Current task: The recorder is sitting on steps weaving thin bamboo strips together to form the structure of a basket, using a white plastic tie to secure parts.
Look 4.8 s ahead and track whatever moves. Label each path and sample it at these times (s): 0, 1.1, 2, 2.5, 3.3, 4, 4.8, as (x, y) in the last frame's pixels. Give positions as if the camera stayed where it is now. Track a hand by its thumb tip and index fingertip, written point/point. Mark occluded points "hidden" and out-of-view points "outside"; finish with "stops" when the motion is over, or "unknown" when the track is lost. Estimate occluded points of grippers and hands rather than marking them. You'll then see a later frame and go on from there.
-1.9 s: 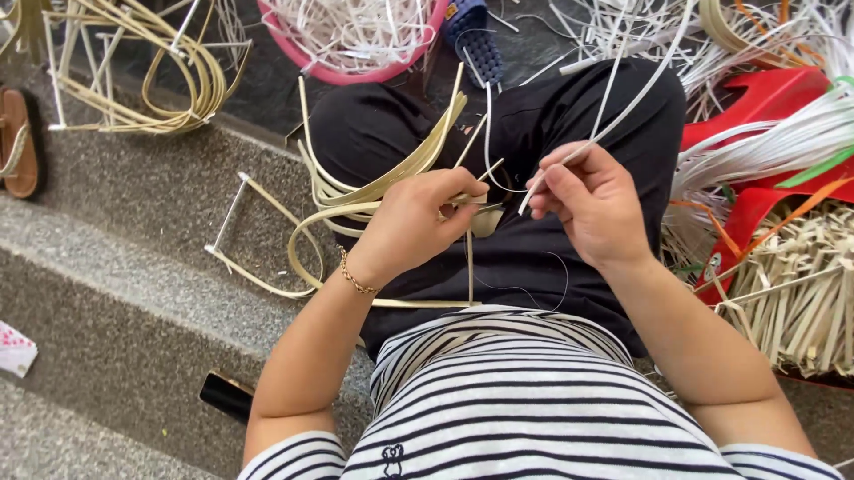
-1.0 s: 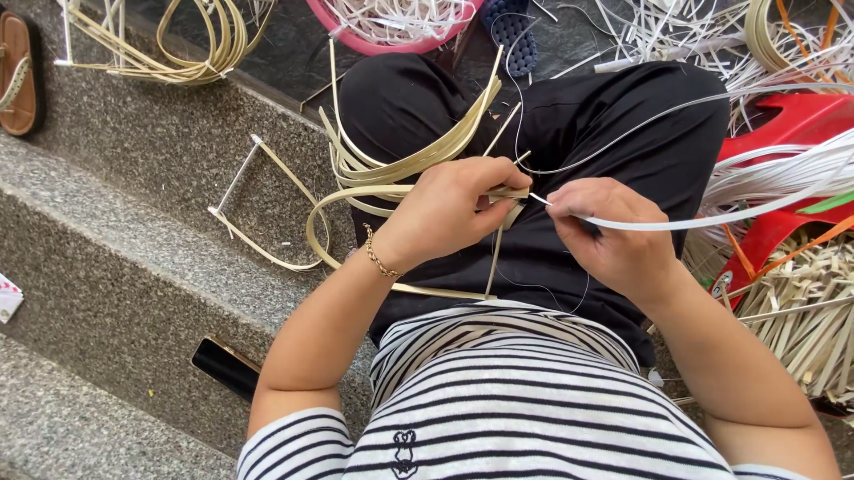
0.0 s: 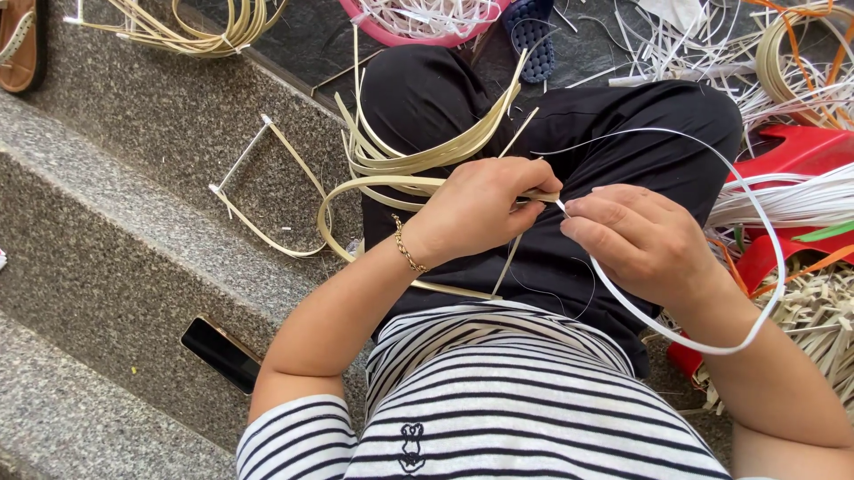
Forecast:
long white plastic tie strip: (779, 273) (562, 167) (670, 240) (575, 89) (556, 127) (556, 118) (674, 155)
left hand: (543, 207)/(552, 191) (545, 201)/(556, 188) (549, 224)/(535, 213) (522, 190)/(529, 179) (519, 209)/(524, 195) (511, 210)/(513, 196) (508, 195)/(509, 184)
right hand: (578, 230)/(571, 224) (551, 219)/(546, 228) (519, 158)/(541, 167) (540, 201)/(526, 187) (524, 235)/(517, 232) (504, 226)/(509, 227) outside

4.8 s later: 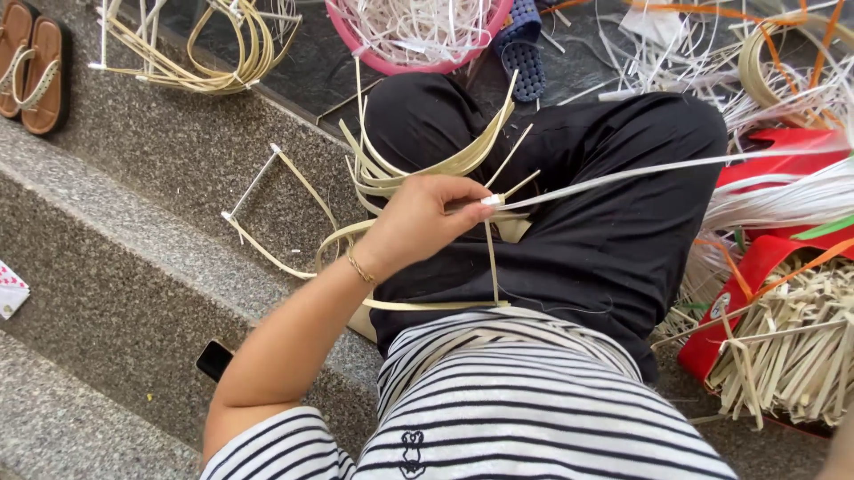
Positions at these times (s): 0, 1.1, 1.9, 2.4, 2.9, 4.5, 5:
U-shaped bamboo frame with crossbar: (491, 256) (508, 287) (508, 265) (512, 262) (497, 253) (517, 224) (534, 256)
long white plastic tie strip: (654, 169) (576, 190) (551, 262) (534, 267) (666, 169) (625, 205) (494, 215)
left hand: (492, 214)/(493, 205) (503, 212)/(507, 200) (499, 224)/(511, 218) (497, 230)/(508, 211) (488, 196)/(482, 198) (441, 190)/(426, 180) (470, 235)/(466, 225)
right hand: (852, 189)/(826, 186) (506, 278)/(502, 261) (550, 175)/(532, 204) (513, 183)/(508, 199) (840, 134)/(818, 120) (663, 264)/(650, 260) (511, 219)/(509, 230)

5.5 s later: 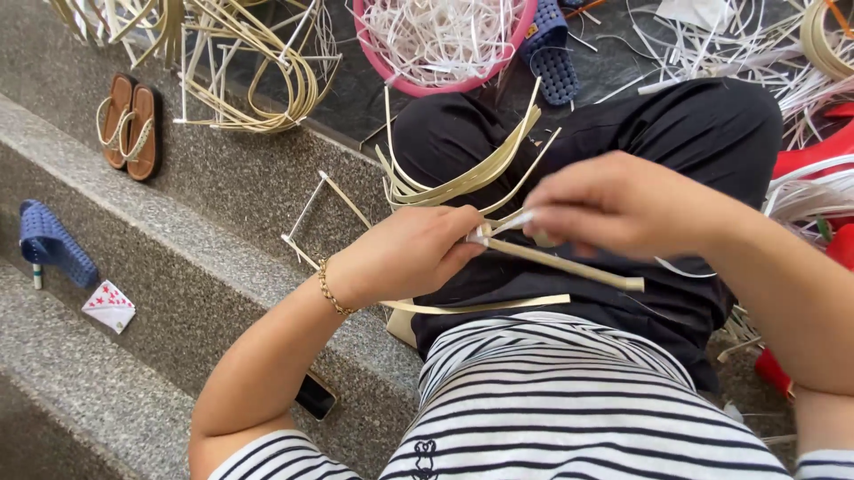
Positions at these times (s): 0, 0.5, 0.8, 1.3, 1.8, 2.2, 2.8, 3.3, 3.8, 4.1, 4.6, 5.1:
U-shaped bamboo frame with crossbar: (560, 264) (574, 264) (561, 248) (573, 240) (577, 231) (566, 260) (560, 255) (552, 231) (566, 316) (567, 245) (574, 260) (576, 285)
long white plastic tie strip: (514, 223) (533, 223) (721, 273) (525, 274) (512, 282) (544, 204) (527, 209) (655, 221) (680, 218) (525, 275) (520, 289) (520, 265)
left hand: (478, 253)/(479, 232) (492, 264)/(479, 245) (498, 254)/(483, 242) (501, 237)/(492, 227) (498, 223)/(476, 220) (492, 243)/(505, 232) (485, 247)/(482, 240) (490, 241)/(464, 230) (496, 292)/(491, 280) (493, 247)/(492, 241) (507, 252)/(496, 248) (519, 267)/(519, 257)
right hand: (540, 220)/(534, 231) (561, 221)/(544, 234) (491, 271)/(473, 276) (558, 306)/(543, 321) (533, 316)/(511, 328) (579, 192)/(562, 173) (540, 212)/(540, 233) (516, 287)/(496, 268) (524, 256)/(517, 270) (545, 302)/(530, 307) (531, 323)/(505, 332) (520, 291)/(503, 302)

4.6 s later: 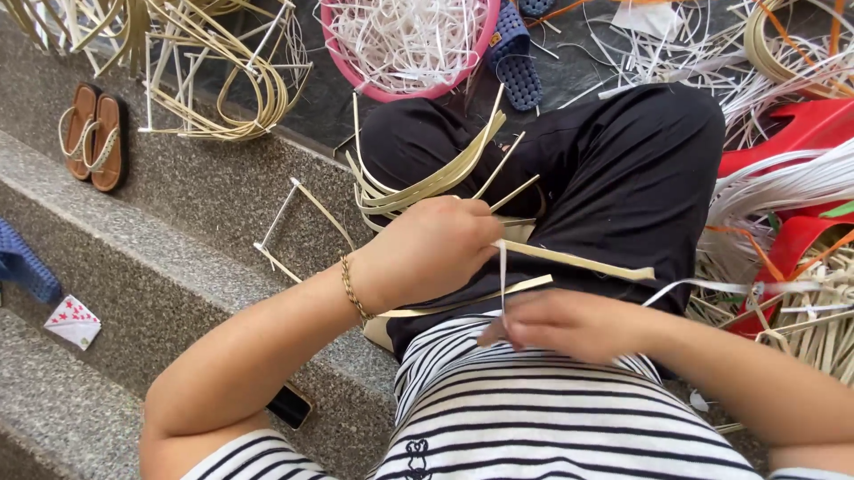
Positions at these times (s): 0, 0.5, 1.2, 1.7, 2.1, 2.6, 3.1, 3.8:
U-shaped bamboo frame with crossbar: (554, 256) (556, 280) (530, 254) (548, 289) (526, 257) (525, 243) (537, 267) (544, 270)
long white plastic tie strip: (503, 287) (504, 265) (538, 208) (611, 287) (526, 250) (519, 218) (524, 221) (667, 287)
left hand: (489, 250)/(478, 247) (500, 264)/(500, 255) (484, 250)/(470, 251) (512, 295)/(483, 277) (491, 258)/(477, 260) (480, 235)/(468, 238) (499, 261)/(485, 258) (512, 259)/(508, 250)
right hand: (515, 320)/(491, 331) (504, 290)/(488, 302) (570, 190)/(561, 192) (529, 250)/(511, 270) (539, 254)/(541, 262) (544, 215)/(535, 227) (541, 216)/(534, 226) (524, 289)/(509, 294)

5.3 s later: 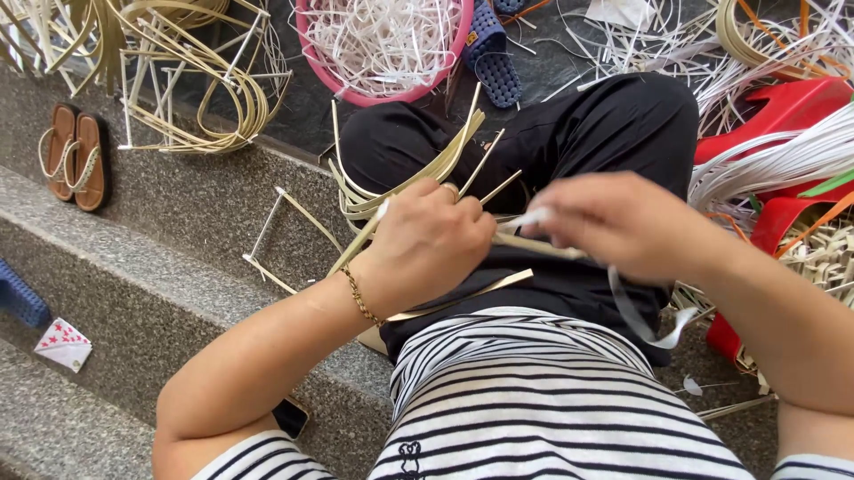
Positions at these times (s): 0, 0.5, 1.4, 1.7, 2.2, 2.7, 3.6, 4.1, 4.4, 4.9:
U-shaped bamboo frame with crossbar: (510, 240) (515, 236) (514, 242) (499, 236) (508, 235) (517, 262) (503, 267) (367, 221) (378, 219) (367, 215)
long white plastic tie strip: (531, 217) (499, 255) (501, 269) (513, 250) (493, 260) (497, 265) (504, 230) (507, 260) (506, 233) (507, 262)
left hand: (489, 247)/(473, 246) (479, 243)/(473, 238) (490, 246)/(480, 242) (485, 246)/(473, 245) (485, 242)/(474, 238) (494, 260)/(489, 254) (490, 273)/(483, 268) (483, 256)/(470, 255) (494, 269)/(482, 264) (490, 259)/(473, 257)
right hand: (544, 223)/(537, 237) (534, 275)/(518, 274) (518, 295)/(504, 298) (529, 258)/(516, 259) (516, 288)/(500, 290) (505, 278)/(495, 287) (512, 242)/(508, 253) (525, 265)/(515, 271) (514, 245)/(509, 255) (531, 275)/(523, 291)

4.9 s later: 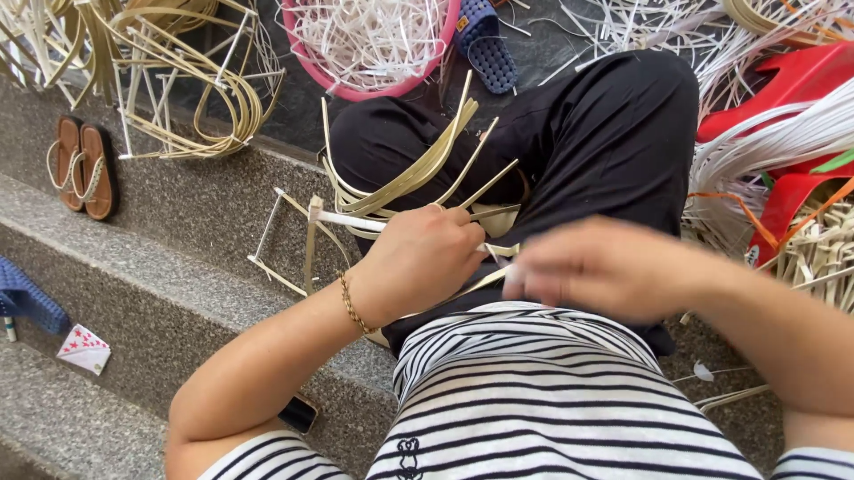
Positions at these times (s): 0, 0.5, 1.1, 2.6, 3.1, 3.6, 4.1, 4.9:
U-shaped bamboo frame with crossbar: (358, 223) (364, 224) (357, 223) (324, 212) (329, 214) (389, 217) (467, 272) (473, 271)
long white plastic tie strip: (502, 263) (500, 286) (508, 224) (466, 254) (472, 253) (361, 350) (465, 203) (457, 227)
left hand: (484, 261)/(467, 259) (489, 265)/(476, 261) (493, 273)/(477, 267) (431, 226)/(449, 204) (434, 228)/(456, 204) (385, 285)/(388, 266) (468, 229)/(457, 224) (458, 225)/(462, 213)
right hand: (526, 275)/(520, 290) (516, 310)/(502, 317) (519, 230)/(518, 249) (467, 235)/(454, 221) (463, 237)/(452, 224) (435, 269)/(411, 235) (447, 181)/(444, 173) (454, 230)/(434, 211)

